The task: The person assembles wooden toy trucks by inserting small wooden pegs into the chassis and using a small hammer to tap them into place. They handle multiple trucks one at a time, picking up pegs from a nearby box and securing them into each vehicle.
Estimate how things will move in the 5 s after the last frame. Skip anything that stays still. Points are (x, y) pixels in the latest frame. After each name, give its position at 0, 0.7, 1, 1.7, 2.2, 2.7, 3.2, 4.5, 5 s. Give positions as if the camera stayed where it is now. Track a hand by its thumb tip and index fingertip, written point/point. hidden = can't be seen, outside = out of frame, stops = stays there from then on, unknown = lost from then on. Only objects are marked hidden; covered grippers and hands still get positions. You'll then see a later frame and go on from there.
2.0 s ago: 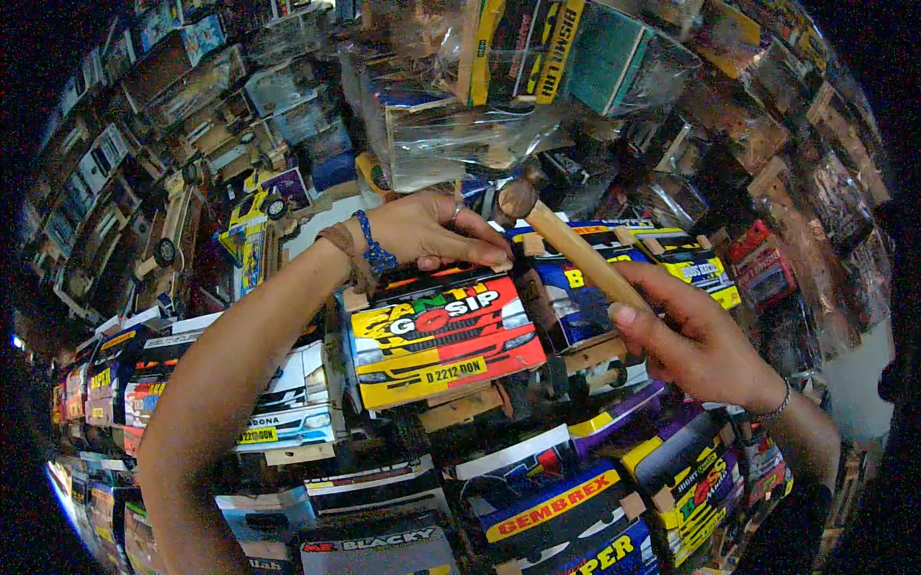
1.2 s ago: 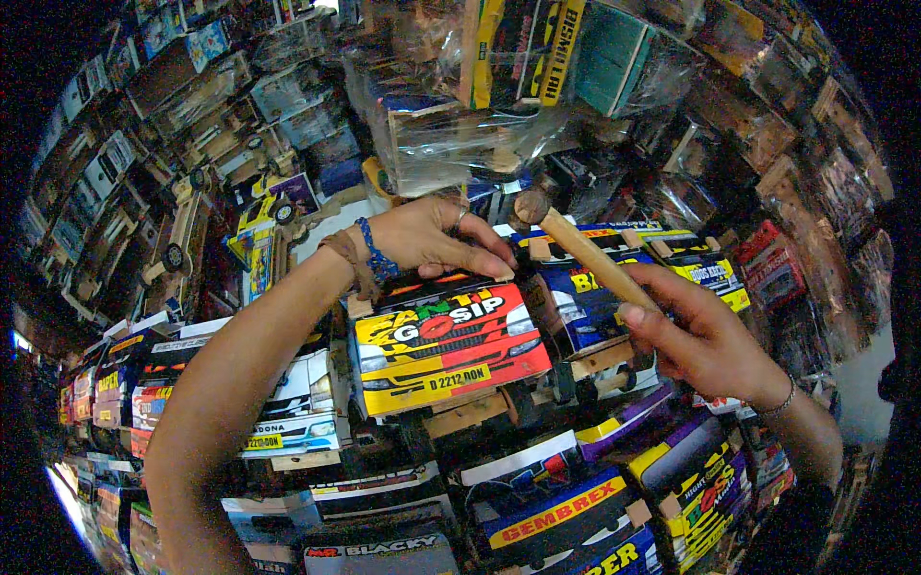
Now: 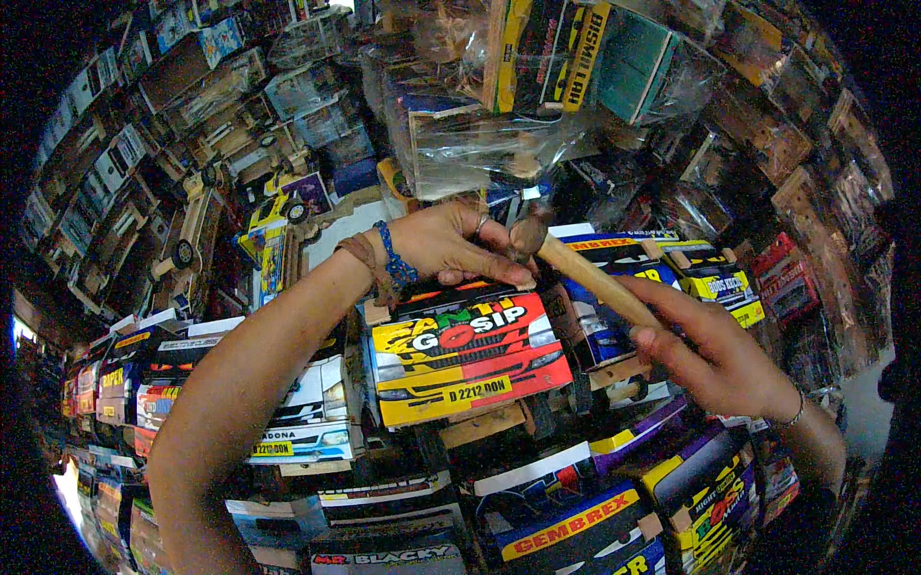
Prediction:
wooden-handled hammer: (607, 292) (609, 300) (601, 304) (609, 307) (616, 324) (737, 343) (839, 503) (839, 471) hidden
small wooden peg piece: (527, 283) (530, 282) (530, 280) (533, 282) (531, 269) (542, 247) (768, 559) (804, 425) (513, 259)
left hand: (528, 278)/(527, 277) (523, 279)/(525, 271) (516, 271)/(525, 271) (520, 278)/(520, 273) (517, 265)/(520, 260) (544, 236)/(554, 225) (752, 566)/(791, 544) (807, 454)/(798, 369) (518, 242)/(519, 245)
right hand: (645, 340)/(627, 276) (660, 374)/(639, 299) (655, 376)/(630, 302) (658, 379)/(637, 310) (647, 383)/(643, 309) (717, 381)/(682, 370) unknown

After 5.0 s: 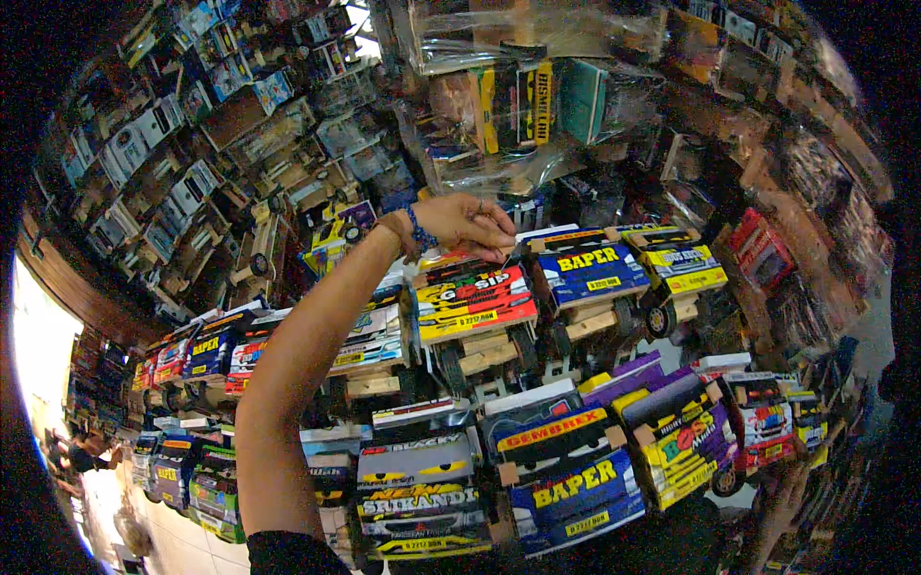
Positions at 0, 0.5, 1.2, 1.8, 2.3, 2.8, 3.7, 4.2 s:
wooden-handled hammer: hidden hidden hidden (709, 265) (564, 265) (554, 266) (546, 244) (555, 271)
small wooden peg piece: (507, 249) (510, 255) (519, 258) (523, 266) (526, 271) (528, 271) (527, 268) hidden
left hand: (507, 237)/(511, 240) (510, 247)/(517, 249) (521, 245)/(529, 254) (524, 257)/(530, 264) (514, 270)/(524, 270) (516, 262)/(524, 266) (524, 264)/(533, 265) (515, 266)/(526, 262)
right hand: (776, 479)/(804, 463) (802, 475)/(825, 458) (828, 417)/(835, 403) (717, 310)/(724, 279) (592, 296)/(568, 256) (586, 292)/(558, 255) (577, 265)/(546, 225) (595, 299)/(565, 272)

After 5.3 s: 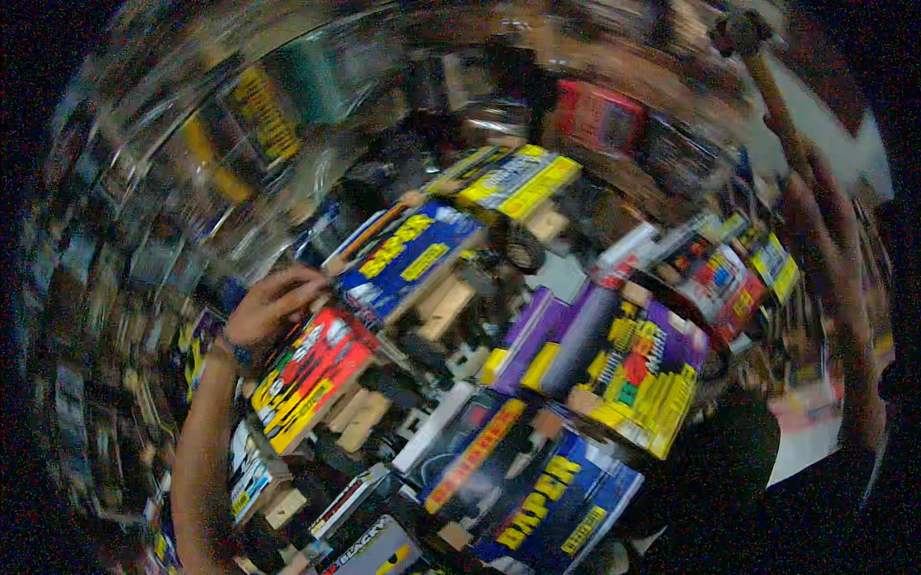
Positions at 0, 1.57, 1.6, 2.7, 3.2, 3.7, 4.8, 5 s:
wooden-handled hammer: (789, 137) (767, 431) (771, 432) (760, 434) (736, 445) (733, 455) (663, 459) (618, 480)
small wooden peg piece: hidden (748, 442) (752, 443) (391, 538) (401, 533) (407, 515) (421, 522) (424, 523)
left hand: (311, 290)/(323, 285) (564, 499)/(552, 460) (616, 513)/(611, 479) (380, 547)/(370, 502) (394, 540)/(399, 511) (403, 532)/(405, 499) (419, 540)/(427, 509) (419, 540)/(425, 508)
right hand: (787, 179)/(786, 143) (754, 451)/(743, 433) (760, 455)/(748, 435) (795, 404)/(778, 363) (741, 472)/(717, 383) (707, 517)/(699, 411) (632, 535)/(642, 432) (611, 536)/(605, 451)

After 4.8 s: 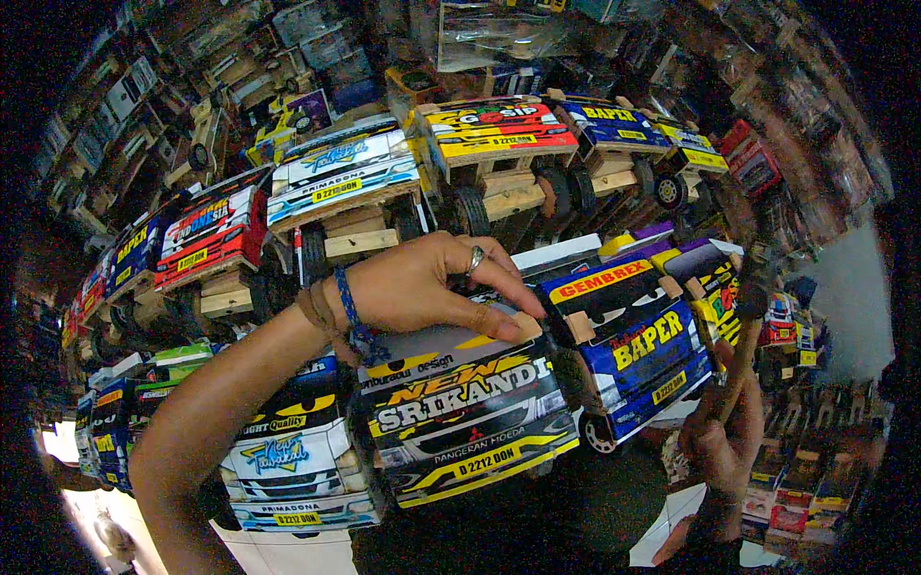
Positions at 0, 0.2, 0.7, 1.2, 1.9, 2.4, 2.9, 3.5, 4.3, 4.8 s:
wooden-handled hammer: (738, 367) (703, 369) (643, 364) (622, 374) (621, 379) (605, 378) (781, 449) (700, 464) (733, 468) (746, 446)
small wooden peg piece: hidden hidden hidden hidden hidden hidden hidden hidden (729, 425) (665, 367)
left hand: (514, 343)/(534, 317) (514, 343)/(533, 315) (514, 344)/(533, 313) (516, 339)/(534, 309) (521, 345)/(541, 318) (515, 341)/(540, 316) (456, 304)/(474, 267) (433, 303)/(447, 248) (480, 214)/(474, 210) (776, 532)/(785, 463)
right hand: (697, 426)/(719, 349) (677, 424)/(695, 344) (663, 416)/(661, 344) (667, 424)/(646, 362) (674, 427)/(662, 361) (673, 420)/(657, 360) (824, 402)/(808, 388) (687, 437)/(688, 439) (734, 433)/(729, 439) (733, 479)/(751, 454)

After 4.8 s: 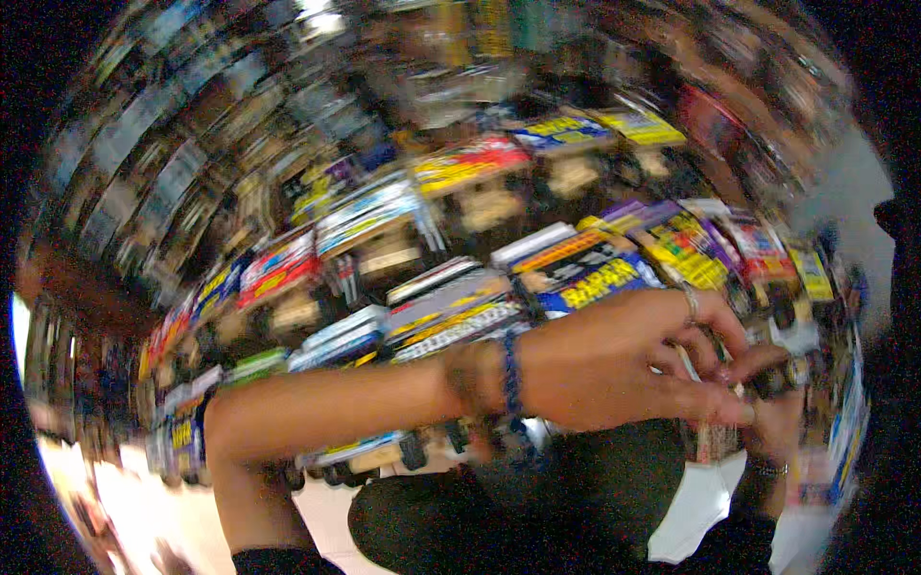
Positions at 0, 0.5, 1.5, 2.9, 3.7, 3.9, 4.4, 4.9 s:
wooden-handled hammer: (768, 395) (758, 341) (652, 152) (429, 179) (430, 184) (430, 184) (438, 193) (431, 193)
small wooden peg piece: (642, 321) (363, 203) (412, 191) (415, 193) hidden hidden hidden hidden
left hand: (735, 422)/(736, 357) (354, 201)/(366, 191) (405, 191)/(415, 186) stops
right hand: (710, 400)/(724, 371) (809, 281)/(793, 259) (628, 213)/(642, 195) (476, 203)/(437, 171) (477, 205)/(436, 170) (476, 206)/(437, 173) (491, 218)/(451, 184) (487, 204)/(447, 175)

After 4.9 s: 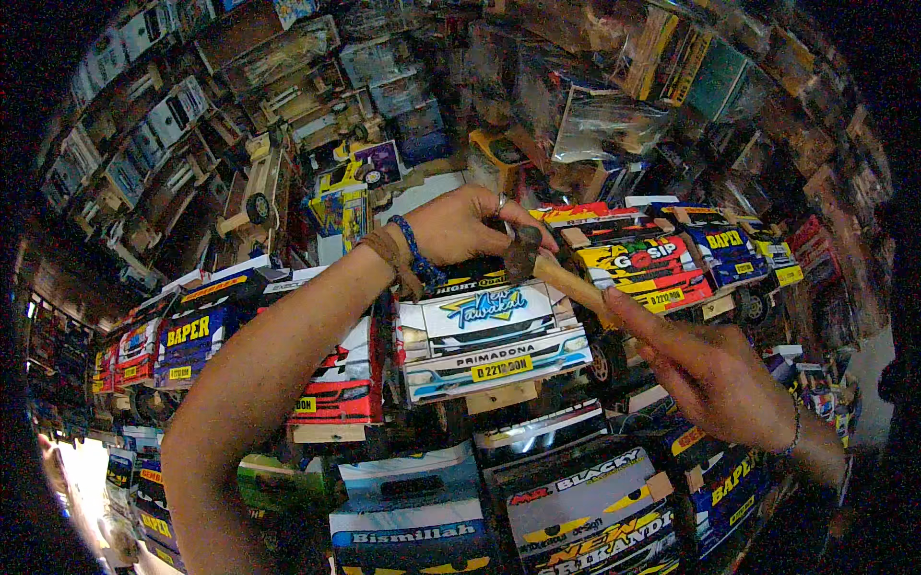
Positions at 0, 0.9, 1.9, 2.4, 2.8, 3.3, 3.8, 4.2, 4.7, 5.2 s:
wooden-handled hammer: (593, 300) hidden (757, 521) (822, 525) (815, 540) (813, 514) (801, 483) (788, 496) (783, 503) (765, 513)
small wooden peg piece: hidden hidden (734, 520) (786, 542) (757, 572) (665, 472) (500, 455) (490, 547) (494, 550) (495, 553)
left hand: (534, 263)/(544, 248) (427, 191)/(438, 197) (449, 114)/(460, 80) (798, 544)/(785, 529) (780, 571)/(783, 519) (672, 484)/(669, 439) (495, 467)/(510, 427) (492, 561)/(502, 526) (487, 559)/(501, 532) (484, 564)/(501, 537)

